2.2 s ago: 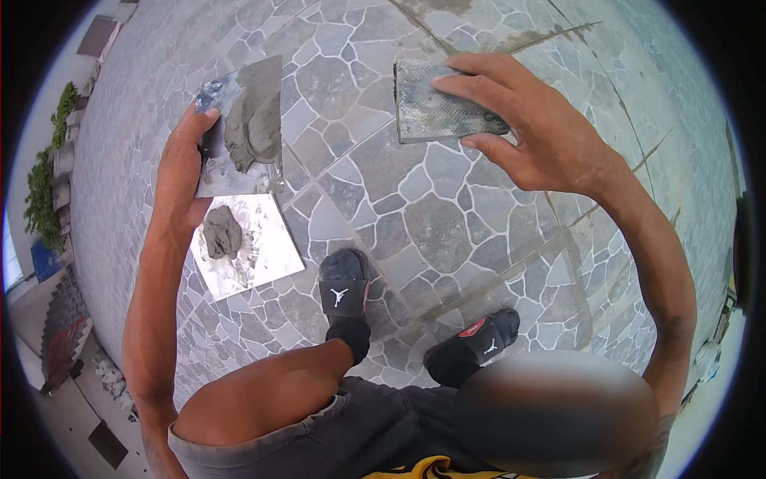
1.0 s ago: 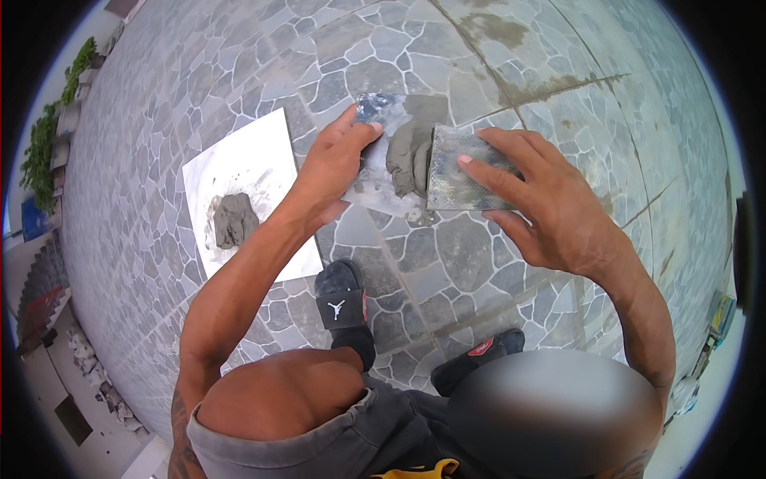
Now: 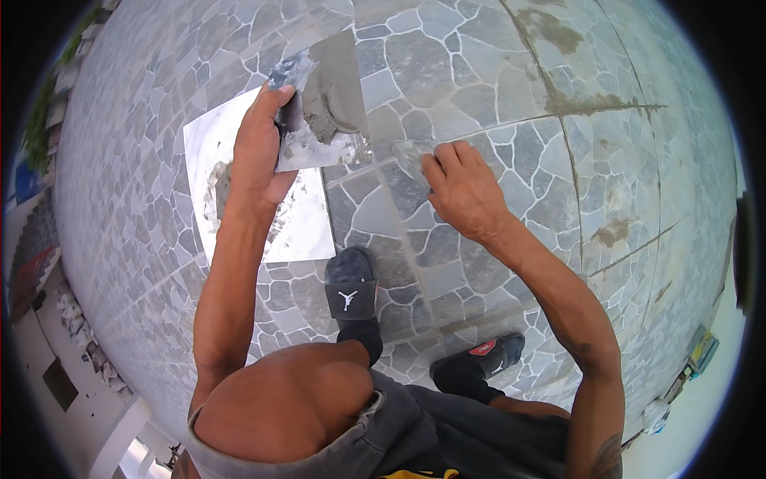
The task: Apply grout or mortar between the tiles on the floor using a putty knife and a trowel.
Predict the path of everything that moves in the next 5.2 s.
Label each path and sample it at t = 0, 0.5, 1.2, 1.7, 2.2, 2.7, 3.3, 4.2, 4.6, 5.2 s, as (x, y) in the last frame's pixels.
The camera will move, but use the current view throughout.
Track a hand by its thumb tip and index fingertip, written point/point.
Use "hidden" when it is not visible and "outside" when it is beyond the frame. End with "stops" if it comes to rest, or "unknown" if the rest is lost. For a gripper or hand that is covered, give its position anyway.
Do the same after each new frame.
wide metal putty blade with grey mortar: (320, 105) (300, 94) (342, 84) (393, 96) (398, 110) (406, 111) (441, 119) (525, 196) (520, 216) (459, 187)
small dark textured grout spreader: (419, 163) (393, 159) (419, 161) (455, 135) (448, 171) (492, 137) (527, 155) (643, 257) (610, 279) (601, 195)
left hand: (286, 89)/(297, 82) (271, 82)/(283, 75) (308, 65)/(319, 61) (372, 72)/(364, 64) (370, 85)/(368, 77) (382, 86)/(376, 77) (419, 93)/(397, 85) (511, 164)/(514, 151) (516, 191)/(509, 154) (445, 162)/(430, 129)
right hand: (434, 184)/(430, 162) (395, 181)/(383, 157) (431, 178)/(419, 150) (465, 160)/(459, 139) (461, 185)/(455, 171) (514, 160)/(500, 130) (549, 172)/(537, 146) (647, 299)/(651, 222) (612, 312)/(621, 275) (624, 191)/(594, 182)

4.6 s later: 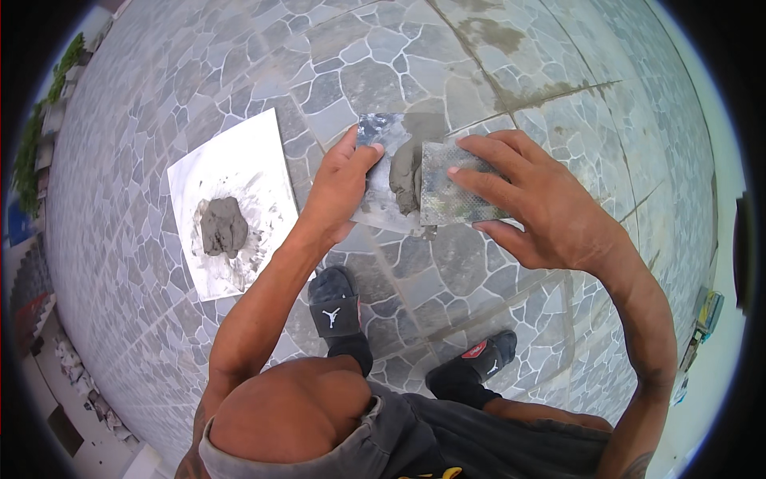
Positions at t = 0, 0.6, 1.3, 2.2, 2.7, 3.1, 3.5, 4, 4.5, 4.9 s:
wide metal putty blade with grey mortar: (399, 170) (347, 161) (338, 140) (368, 135) (377, 132) (389, 142) (397, 137) (450, 145) (461, 165) (443, 163)
small dark textured grout spreader: (469, 184) (486, 142) (442, 127) (492, 106) (500, 97) (494, 104) (531, 117) (528, 144) (542, 180) (563, 144)
left hand: (379, 149)/(384, 130) (325, 142)/(326, 128) (317, 123)/(313, 116) (350, 115)/(356, 105) (359, 113)/(366, 103) (376, 121)/(372, 114) (387, 117)/(386, 111) (436, 123)/(443, 116) (450, 140)/(457, 128) (432, 140)/(432, 127)
right hand: (498, 220)/(468, 173) (501, 128)/(483, 136) (451, 138)/(453, 120) (498, 122)/(499, 102) (510, 117)/(508, 101) (506, 119)/(506, 111) (539, 103)/(531, 115) (551, 172)/(525, 129) (564, 205)/(540, 179) (576, 137)/(566, 148)

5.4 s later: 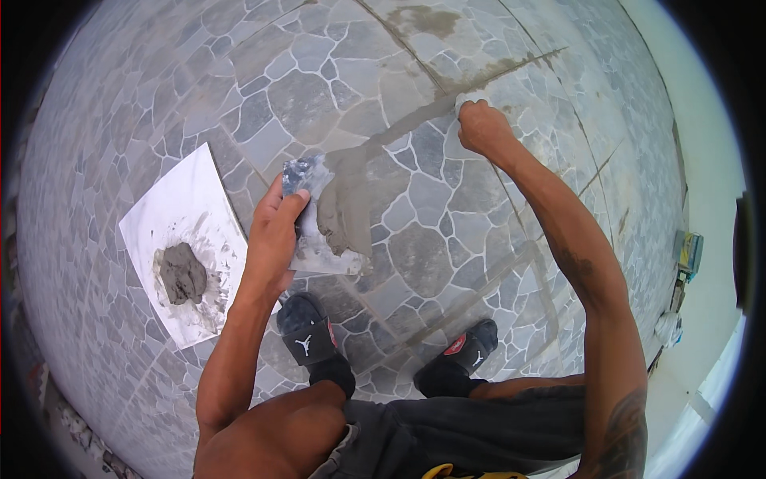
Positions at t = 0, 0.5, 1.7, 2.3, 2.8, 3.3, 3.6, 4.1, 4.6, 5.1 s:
wide metal putty blade with grey mortar: (328, 213) (280, 204) (401, 234) (449, 254) (480, 266) (463, 261) (469, 266) (490, 268) (484, 268) (481, 270)
small dark textured grout spreader: (470, 105) (439, 106) (498, 192) (562, 219) (558, 226) (547, 234) (558, 246) (550, 236) (544, 242) (550, 236)
left hand: (304, 193)/(314, 168) (258, 185)/(268, 165) (389, 220)/(381, 204) (442, 239)/(439, 220) (476, 249)/(473, 230) (460, 247)/(455, 226) (464, 247)/(464, 231) (488, 253)/(488, 237) (482, 253)/(479, 236) (482, 256)/(475, 237)
right hand: (468, 125)/(470, 121) (436, 128)/(443, 122) (502, 214)/(507, 207) (568, 227)/(570, 223) (551, 236)/(558, 227) (544, 253)/(553, 241) (551, 253)/(558, 244) (546, 254)/(553, 248) (545, 257)/(551, 247) (551, 249)/(554, 242)

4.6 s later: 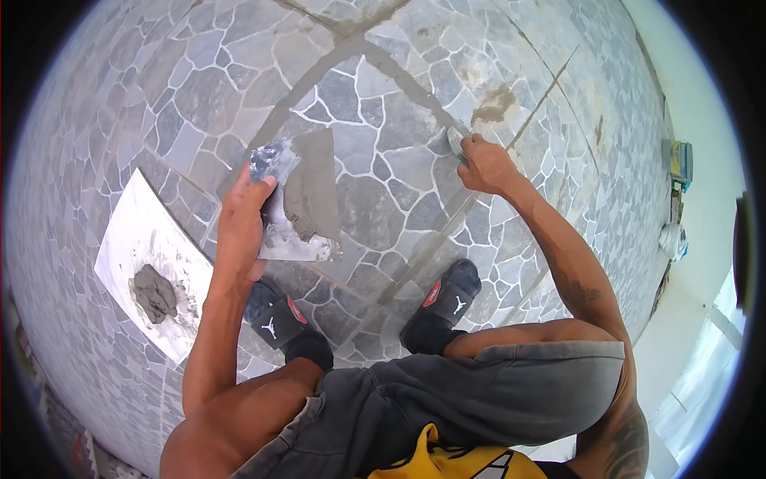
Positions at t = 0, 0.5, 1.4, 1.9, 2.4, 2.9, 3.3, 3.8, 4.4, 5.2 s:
wide metal putty blade with grey mortar: (297, 198) (291, 201) (258, 212) (282, 221) (284, 193) (304, 176) (304, 176) (324, 181) (251, 185) (292, 137)
small dark textured grout spreader: (457, 144) (460, 132) (321, 199) (340, 230) (482, 151) (464, 154) (470, 167) (470, 131) (417, 71) (347, 32)
left hand: (270, 178)/(281, 156) (268, 182)/(277, 160) (233, 191)/(250, 168) (260, 200)/(274, 175) (261, 173)/(268, 153) (283, 158)/(290, 141) (282, 157)/(290, 141) (301, 159)/(310, 143) (226, 166)/(240, 146) (274, 122)/(279, 115)
right hand: (464, 164)/(471, 149) (464, 149)/(471, 139) (395, 213)/(306, 190) (402, 243)/(337, 230) (487, 160)/(493, 148) (471, 168)/(476, 155) (477, 182)/(482, 168) (471, 150)/(477, 143) (437, 80)/(432, 71) (369, 34)/(360, 29)

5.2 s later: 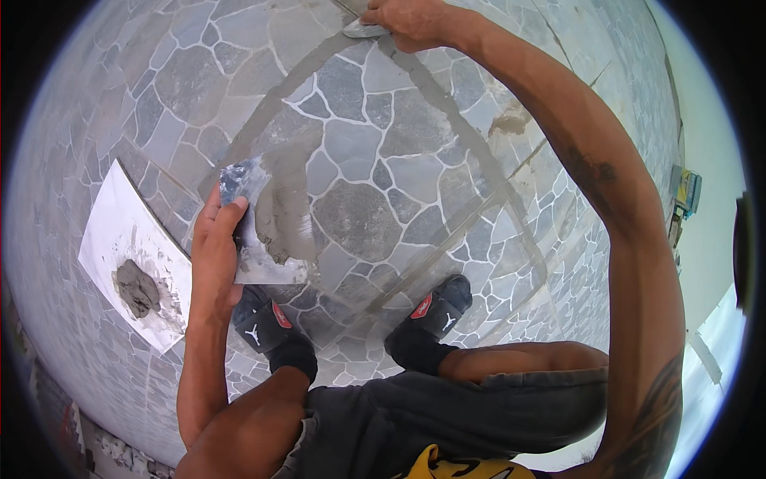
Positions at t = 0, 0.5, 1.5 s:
wide metal putty blade with grey mortar: (268, 218) (461, 170) (395, 356)
small dark textured grout spreader: (365, 28) (522, 124) (580, 331)
left hand: (239, 199)/(249, 173) (456, 139)/(445, 117) (373, 356)/(378, 309)
right hand: (397, 36)/(385, 26) (545, 143)/(529, 128) (592, 351)/(580, 310)

